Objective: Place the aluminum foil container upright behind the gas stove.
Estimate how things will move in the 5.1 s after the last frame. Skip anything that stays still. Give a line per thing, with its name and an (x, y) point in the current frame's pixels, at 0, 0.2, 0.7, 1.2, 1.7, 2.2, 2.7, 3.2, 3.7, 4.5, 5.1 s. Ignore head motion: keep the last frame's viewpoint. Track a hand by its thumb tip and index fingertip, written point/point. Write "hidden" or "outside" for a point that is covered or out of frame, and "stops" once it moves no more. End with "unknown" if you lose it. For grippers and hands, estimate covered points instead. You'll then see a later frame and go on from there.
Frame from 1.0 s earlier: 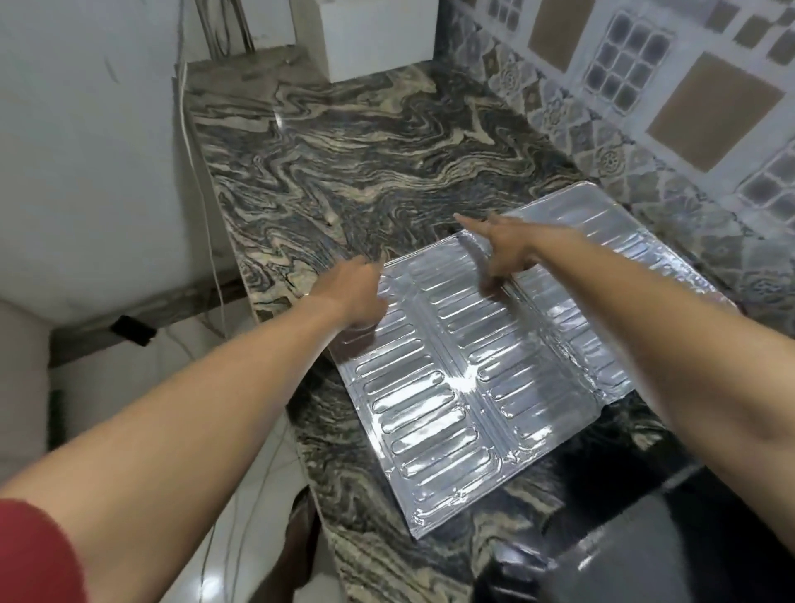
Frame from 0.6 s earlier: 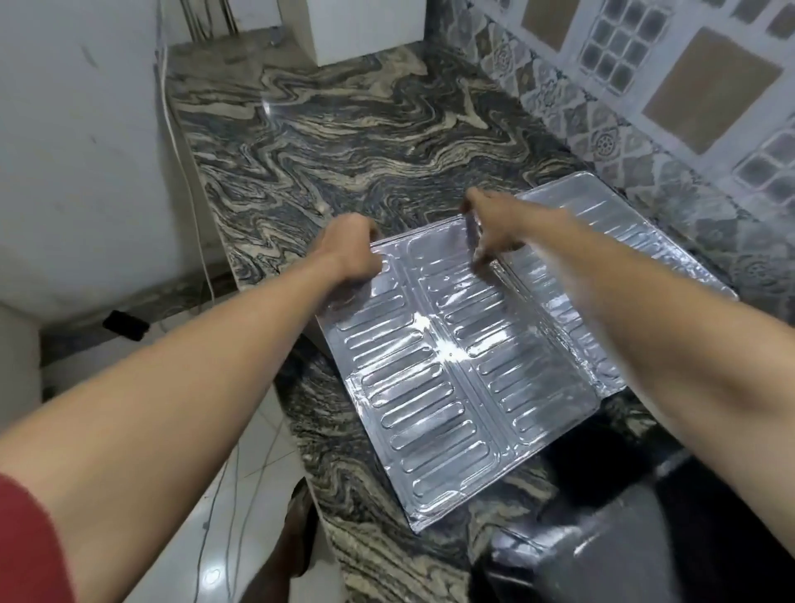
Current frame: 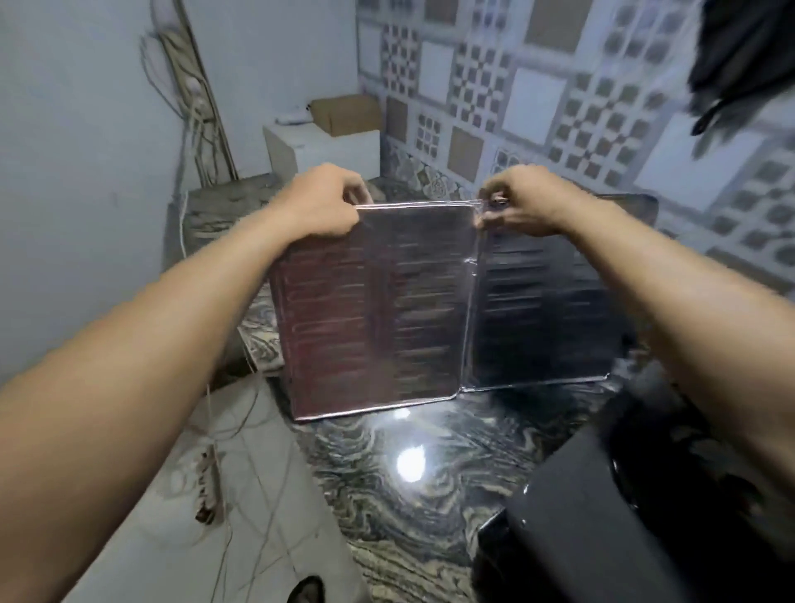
folding aluminum foil splash guard: (453, 305) (452, 278) (479, 261) (485, 256) (490, 268) (486, 267) (478, 265) (523, 248) (590, 241) (735, 280) outside
left hand: (348, 213)/(368, 206) (347, 201)/(372, 191) (387, 177)/(421, 170) (410, 156)/(410, 145) (441, 168)/(346, 161) (437, 180)/(342, 153) (410, 185)/(348, 152) (436, 182)/(437, 152) (488, 183)/(536, 137) (669, 207)/(704, 178) (715, 254)/outside
right hand: (475, 227)/(489, 217) (491, 207)/(502, 203) (508, 182)/(470, 175) (524, 171)/(481, 166) (529, 185)/(474, 171) (513, 190)/(472, 173) (495, 197)/(460, 160) (589, 188)/(549, 143) (655, 201)/(633, 156) outside outside

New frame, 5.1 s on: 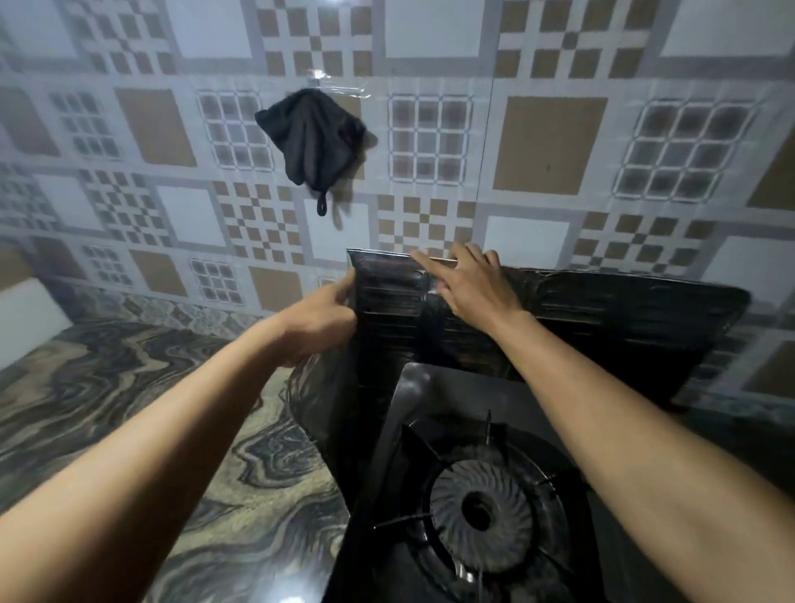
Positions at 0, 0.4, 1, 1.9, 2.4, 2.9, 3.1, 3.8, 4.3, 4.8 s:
folding aluminum foil splash guard: (453, 333) (514, 344) (521, 336) (499, 328) (487, 325) (485, 327) (493, 323) (501, 324) (490, 319) (488, 319)
left hand: (356, 327)/(389, 265) (397, 321)/(428, 273) (386, 332)/(413, 304) (384, 327)/(388, 323) (369, 340)/(373, 309) (358, 343)/(363, 271) (394, 329)/(383, 276) (411, 310)/(407, 243) (567, 294)/(487, 263) (578, 281)/(487, 266)
right hand: (443, 286)/(415, 246) (518, 290)/(489, 250) (505, 282)/(473, 239) (412, 282)/(401, 254) (402, 307)/(390, 257) (388, 308)/(389, 238) (435, 307)/(423, 258) (523, 316)/(516, 275) (626, 309)/(723, 288) (608, 307)/(715, 289)

